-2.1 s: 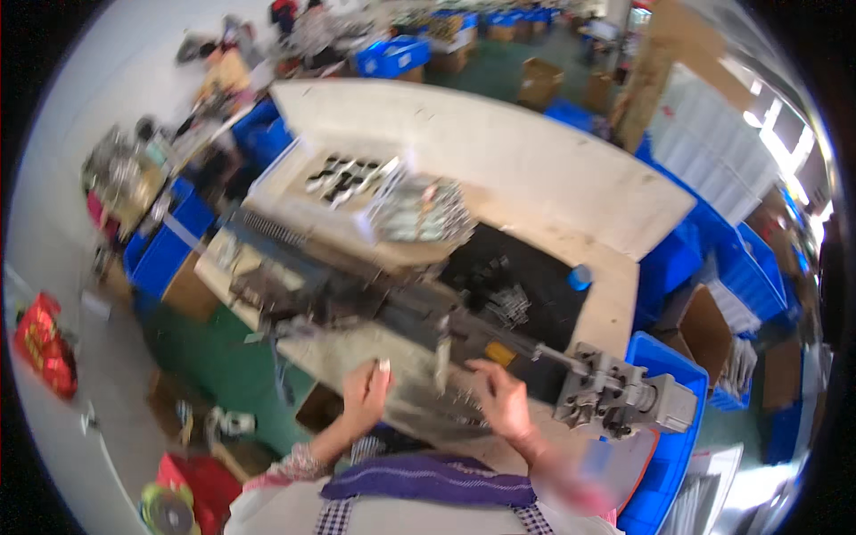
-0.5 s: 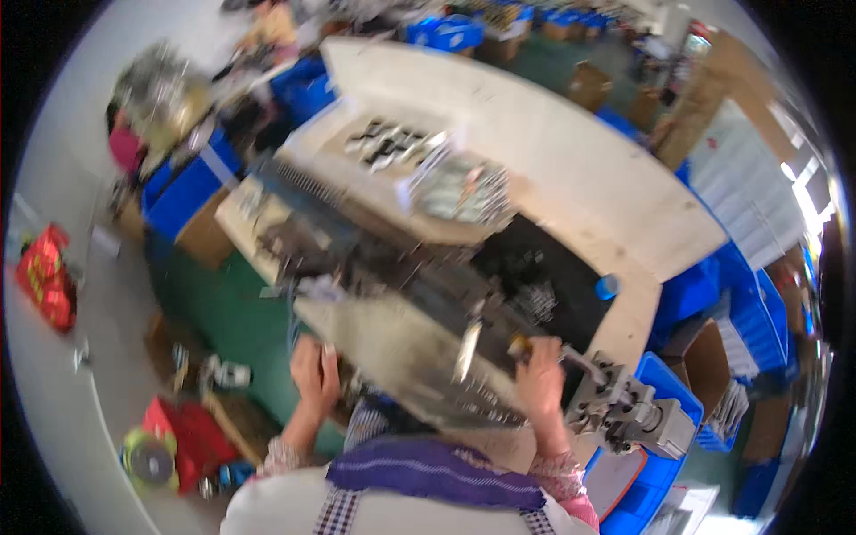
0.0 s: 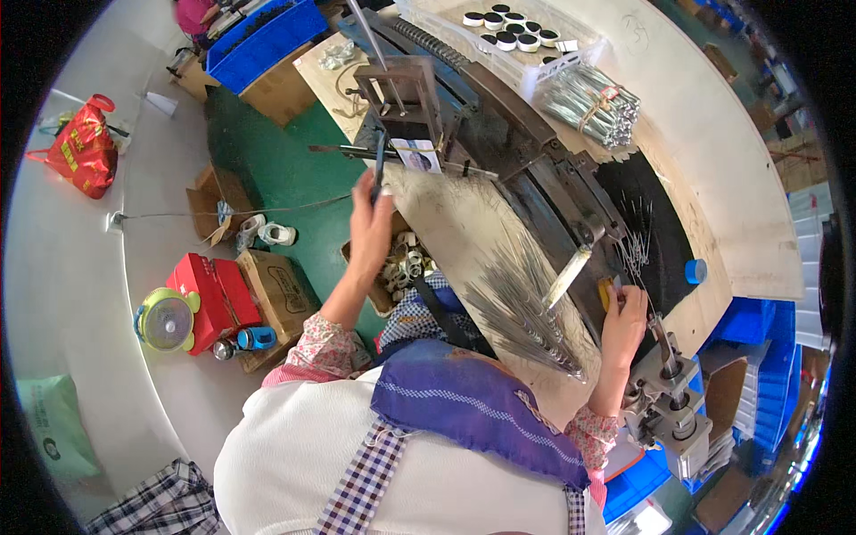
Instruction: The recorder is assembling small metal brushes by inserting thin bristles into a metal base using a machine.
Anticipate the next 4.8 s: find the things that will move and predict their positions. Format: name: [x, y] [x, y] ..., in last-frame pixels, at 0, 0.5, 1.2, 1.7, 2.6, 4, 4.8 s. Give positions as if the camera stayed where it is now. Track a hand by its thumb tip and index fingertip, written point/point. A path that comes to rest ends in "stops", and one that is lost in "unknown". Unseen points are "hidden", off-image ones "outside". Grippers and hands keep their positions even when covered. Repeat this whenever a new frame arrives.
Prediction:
flat metal blade: [617, 286] [602, 293] [596, 295] [597, 292] [600, 292] hidden hidden
blue-handled dispenser lever: [377, 181] [390, 209] stops
left hand: [386, 191]/[371, 169] [460, 174]/[471, 196] [465, 184]/[469, 202] [580, 308]/[579, 302] [581, 362]/[583, 351] [629, 303]/[614, 319] [623, 303]/[614, 320]
right hand: [614, 294]/[623, 295] [596, 307]/[613, 302] [589, 309]/[607, 304] [593, 309]/[610, 303] [596, 309]/[612, 303] [600, 298]/[612, 295] [595, 298]/[606, 297]

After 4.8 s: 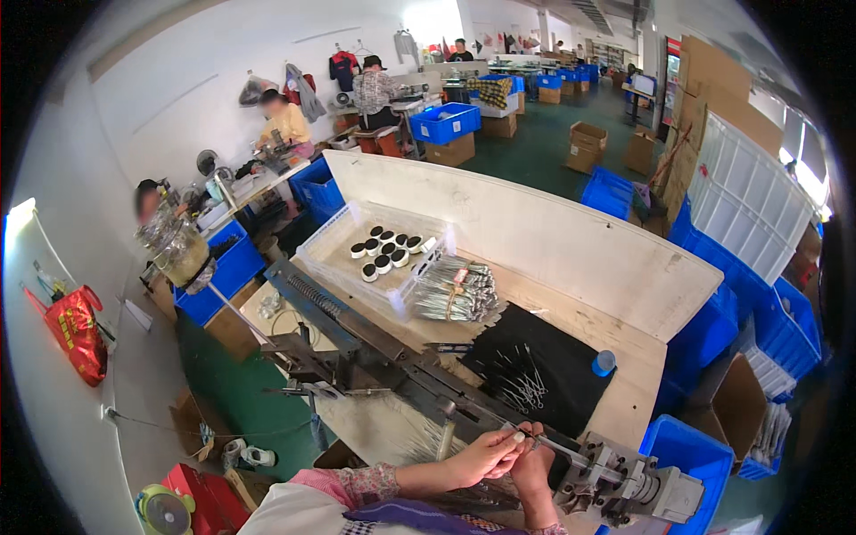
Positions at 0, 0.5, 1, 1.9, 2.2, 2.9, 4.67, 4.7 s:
small yellow bristle holder: hidden hidden hidden [499, 399] [500, 418] [504, 417] [496, 409] [496, 405]
flat metal blade: hidden hidden [496, 473] [524, 397] [523, 398] [507, 401] [497, 398] [503, 388]
left hand: [517, 435]/[517, 451] [501, 422]/[502, 441] [491, 413]/[491, 434] [493, 405]/[496, 421] [485, 412]/[507, 428] [459, 394]/[518, 408] [449, 392]/[498, 404] [449, 392]/[497, 403]
right hand: [507, 441]/[516, 436] [511, 440]/[518, 433] [503, 483]/[513, 473] [510, 405]/[508, 402] [508, 412]/[502, 410] [518, 414]/[515, 400] [514, 403]/[514, 397] [515, 403]/[516, 398]

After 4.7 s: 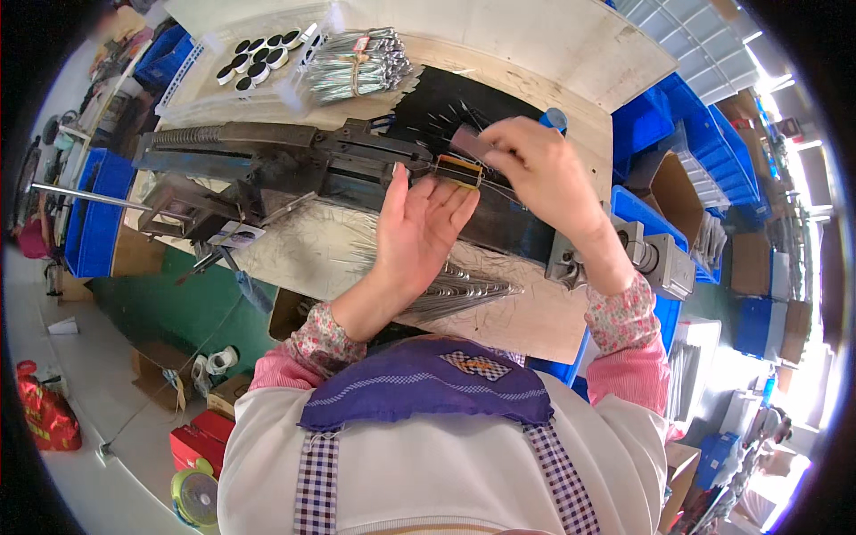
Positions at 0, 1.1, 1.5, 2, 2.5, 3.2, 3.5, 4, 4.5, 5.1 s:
small yellow bristle holder: [459, 171] [461, 227] stops
flat metal blade: [471, 143] [430, 260] [422, 286] [603, 266] [484, 268] [512, 205] [479, 198] [509, 109] [494, 171] [440, 168]
white-wrapped machine lever: [420, 234] [420, 234] [420, 234] [420, 234] [420, 234] [420, 234] [414, 200] [342, 195] [347, 198] [355, 203]
blue-handled dispenser lever: [250, 288] [250, 288] [188, 319] [233, 309] stops
thin looped brush wire: [498, 196] [498, 196] [498, 196] [498, 196] [498, 196] [483, 193] [460, 178] hidden hidden hidden
thin looped brush wire: hidden hidden hidden [524, 292] [469, 273] [423, 212] [398, 181] [521, 222] [450, 155] hidden
left hand: [398, 164]/[461, 167] [418, 277]/[431, 233] [204, 328]/[168, 313] [440, 313]/[404, 228] [453, 310]/[455, 305] [390, 258]/[394, 250] [417, 222]/[421, 246] [493, 234]/[484, 238] [414, 154]/[423, 148] [353, 173]/[408, 193]
right hand: [492, 160]/[490, 153] [435, 278]/[424, 270] [435, 280]/[424, 269] [568, 253]/[566, 250] [494, 272]/[496, 262] [522, 210]/[517, 196] [500, 203]/[499, 196] [510, 128]/[518, 124] [475, 173]/[471, 163] [450, 175]/[443, 168]

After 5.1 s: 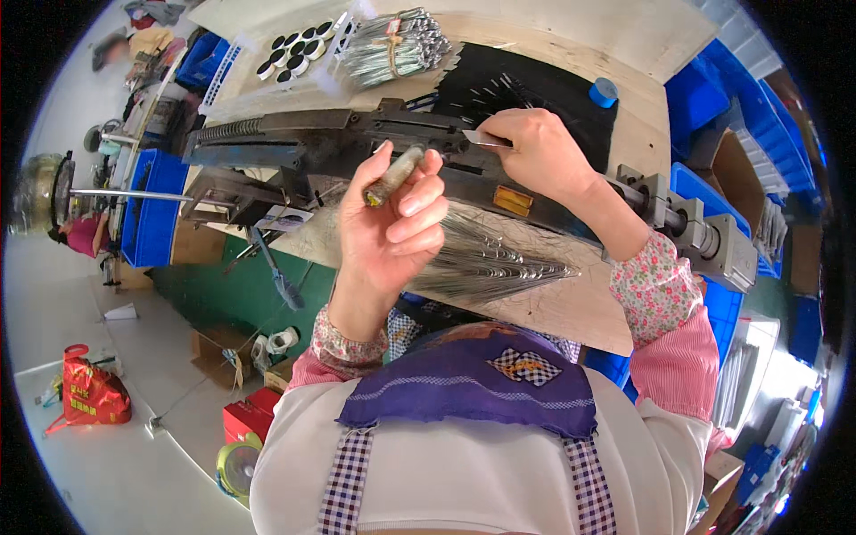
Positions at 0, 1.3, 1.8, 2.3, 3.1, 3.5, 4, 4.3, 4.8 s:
small yellow bristle holder: [512, 201] [524, 205] [567, 259] [507, 141] stops
flat metal blade: [486, 139] [522, 187] [525, 156] [527, 115] [521, 138] [514, 135] [514, 123] [510, 133] [523, 112]
white-wrapped machine lever: [395, 175] [453, 205] stops
left hand: [388, 145]/[444, 160] [480, 179]/[486, 207] [514, 150]/[525, 170] [506, 149]/[523, 168] [440, 143]/[512, 142] [441, 132]/[512, 134] [429, 136]/[501, 134] [430, 135]/[502, 135] [428, 134]/[506, 140]
right hand: [497, 145]/[489, 139] [534, 199]/[537, 178] [572, 240]/[585, 233] [526, 140]/[518, 134] [543, 143]/[529, 129] [540, 145]/[526, 134] [538, 130]/[526, 119] [535, 139]/[525, 132] [544, 129]/[538, 113]

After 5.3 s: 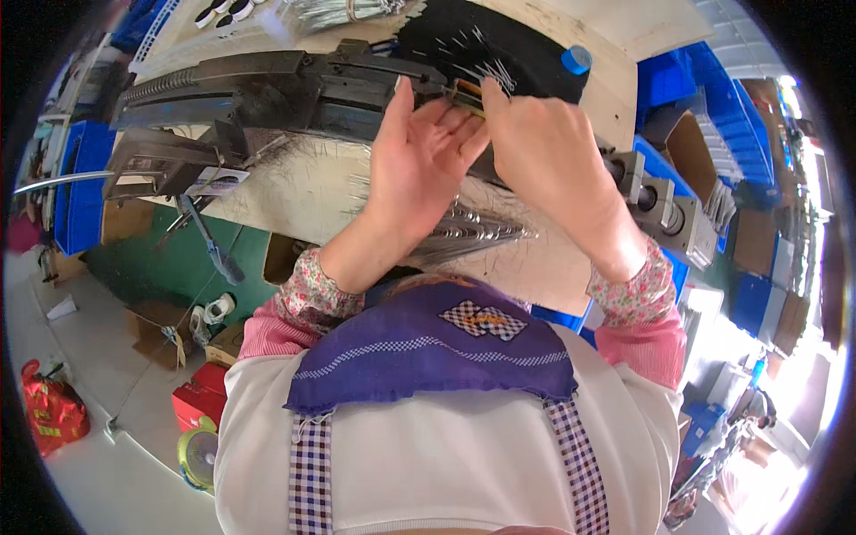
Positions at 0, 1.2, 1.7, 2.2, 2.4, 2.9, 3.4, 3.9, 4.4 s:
small yellow bristle holder: [468, 96] [485, 163] stops
flat metal blade: hidden hidden [580, 142] [512, 148] [510, 159] [506, 146] [504, 174] [623, 99] [503, 111]
white-wrapped machine lever: [424, 172] [424, 172] [424, 172] [370, 133] [369, 141] [369, 141] [367, 159] [409, 167] [409, 167]
blue-handled dispenser lever: [222, 261] [192, 226] [215, 269] stops
thin looped brush wire: [524, 127] [524, 127] [524, 127] [486, 106] [490, 114] [487, 108] [482, 137] hidden hidden
thin looped brush wire: hidden [558, 185] [428, 182] [280, 117] hidden hidden hidden hidden [467, 97]
left hand: [405, 80]/[472, 96] [239, 242]/[199, 230] [429, 210]/[431, 226] [299, 154]/[311, 167] [314, 274]/[336, 274] [408, 208]/[411, 205] [366, 196]/[378, 178] [477, 200]/[466, 205] [434, 94]/[446, 93]
right hand: [509, 128]/[499, 93] [594, 190]/[598, 181] [590, 141]/[581, 128] [534, 146]/[521, 115] [533, 155]/[526, 128] [528, 149]/[526, 135] [521, 156]/[520, 148] [592, 100]/[593, 93] [501, 112]/[492, 100]

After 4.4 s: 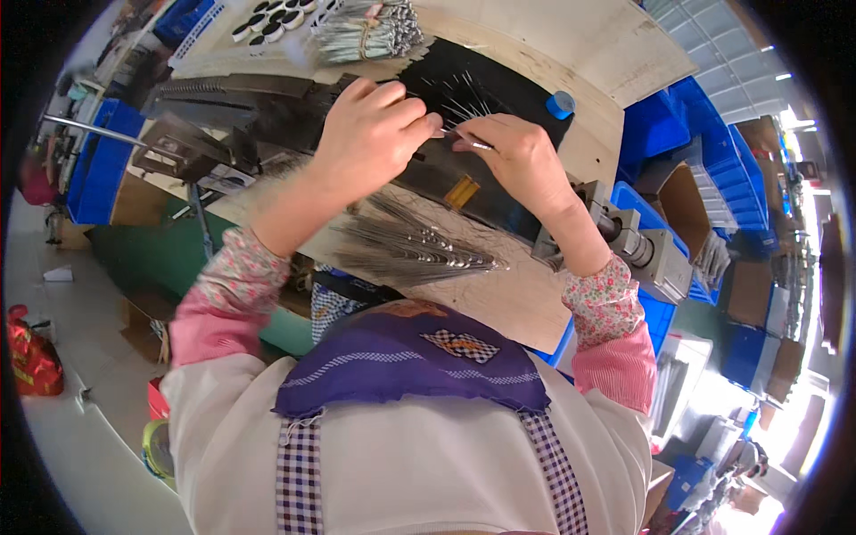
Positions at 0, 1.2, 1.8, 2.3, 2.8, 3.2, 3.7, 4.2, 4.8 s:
small yellow bristle holder: [461, 193] [465, 190] [510, 272] [457, 137] [471, 146] [446, 140] [447, 130] [444, 129] [447, 136]
flat metal blade: [476, 143] [478, 180] [533, 253] [489, 127] [498, 118] [448, 128] [459, 128] [488, 107] hidden
thin looped brush wire: [449, 131] [465, 143] stops
left hand: [415, 124]/[426, 124] [264, 167]/[283, 176] [499, 167]/[494, 189] [459, 144]/[468, 164] [438, 124]/[497, 145] [400, 124]/[473, 140] [396, 120]/[462, 128] [385, 117]/[456, 127] [408, 118]/[449, 135]
right hand: [475, 145]/[467, 133] [471, 185]/[482, 181] [510, 254]/[519, 251] [475, 140]/[469, 135] [487, 130]/[480, 128] [481, 138]/[462, 121] [483, 138]/[474, 129] [495, 115]/[496, 99] [489, 158]/[481, 135]

